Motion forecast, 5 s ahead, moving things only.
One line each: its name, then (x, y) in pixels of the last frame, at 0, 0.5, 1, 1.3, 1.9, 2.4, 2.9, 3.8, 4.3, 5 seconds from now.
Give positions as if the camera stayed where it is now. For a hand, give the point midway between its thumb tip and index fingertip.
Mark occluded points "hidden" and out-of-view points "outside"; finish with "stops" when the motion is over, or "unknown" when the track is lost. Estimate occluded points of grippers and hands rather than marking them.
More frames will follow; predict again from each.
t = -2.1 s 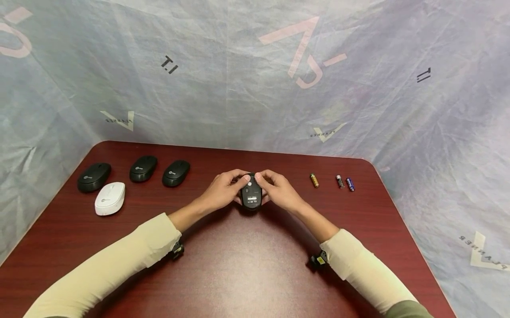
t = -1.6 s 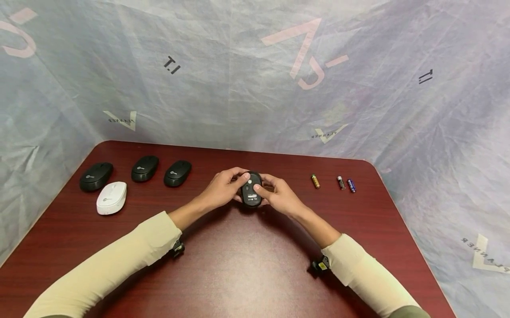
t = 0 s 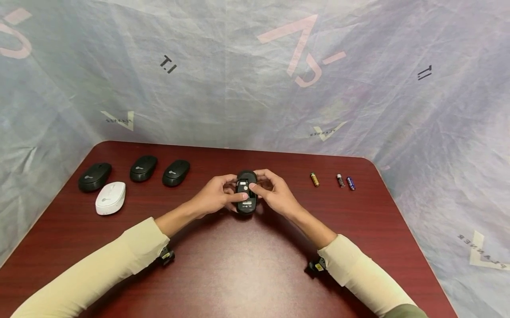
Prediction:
black battery cover: (248, 176) (252, 173) (252, 172) (251, 170) (263, 170) (262, 184) stops
right hand: (250, 180) (255, 179) (255, 177) (255, 177) (267, 174) (269, 188) (268, 190) (272, 189) (288, 183) (313, 175)

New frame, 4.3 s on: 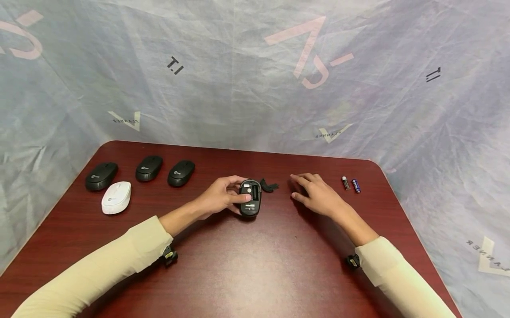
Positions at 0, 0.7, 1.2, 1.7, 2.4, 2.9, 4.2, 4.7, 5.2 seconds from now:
yellow and green battery: (319, 181) (319, 181) (319, 181) (316, 181) (316, 179) (312, 179) (282, 187) (266, 193) (263, 193)
right hand: (292, 185) (318, 177) (319, 181) (318, 182) (319, 180) (315, 180) (283, 192) (268, 200) (264, 196)

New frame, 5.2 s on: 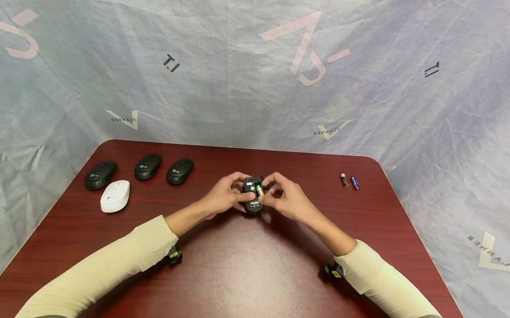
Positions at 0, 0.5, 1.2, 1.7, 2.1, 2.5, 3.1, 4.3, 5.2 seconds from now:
right hand: (262, 193) (262, 184) (259, 185) (257, 185) (257, 179) (259, 186) (255, 186) (265, 184) (266, 187)

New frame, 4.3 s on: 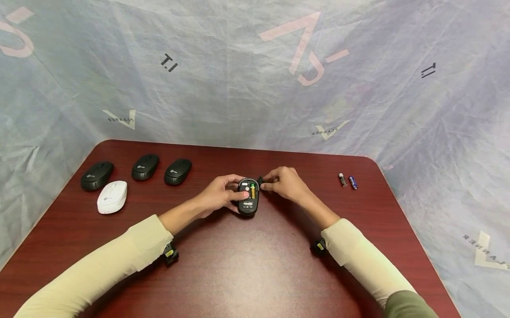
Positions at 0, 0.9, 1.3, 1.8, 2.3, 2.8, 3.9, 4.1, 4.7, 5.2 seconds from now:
right hand: (263, 184) (264, 187) (266, 182) (268, 180) (273, 178) (275, 174) (258, 179) (256, 180) (253, 179) (251, 183)

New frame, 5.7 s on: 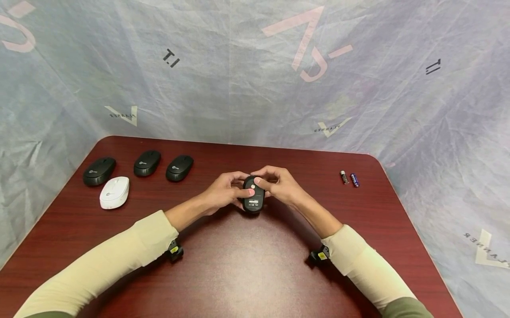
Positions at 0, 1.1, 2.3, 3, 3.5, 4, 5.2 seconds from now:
black wireless mouse: (253, 194) (248, 196) (248, 204) (249, 207) (233, 207) (199, 206) (146, 197)
left hand: (255, 187) (248, 199) (246, 212) (261, 208) (244, 209) (208, 210) (158, 198)
right hand: (253, 178) (254, 200) (254, 211) (266, 198) (272, 197) (271, 199) (275, 194)

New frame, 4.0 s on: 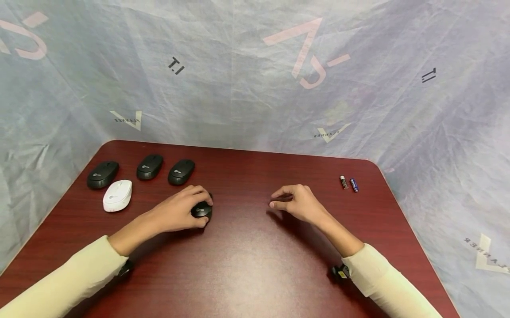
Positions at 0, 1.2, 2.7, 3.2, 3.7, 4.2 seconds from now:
black wireless mouse: (201, 208) (150, 199) (145, 201) stops
black wireless mouse: (181, 172) (181, 172) (206, 176) (226, 185) (246, 194) (247, 194)
left hand: (209, 213) (160, 200) (211, 175) (230, 185) (246, 194) (250, 184)
right hand: (271, 202) (275, 198) (259, 192) (252, 193) (246, 196) (250, 196)

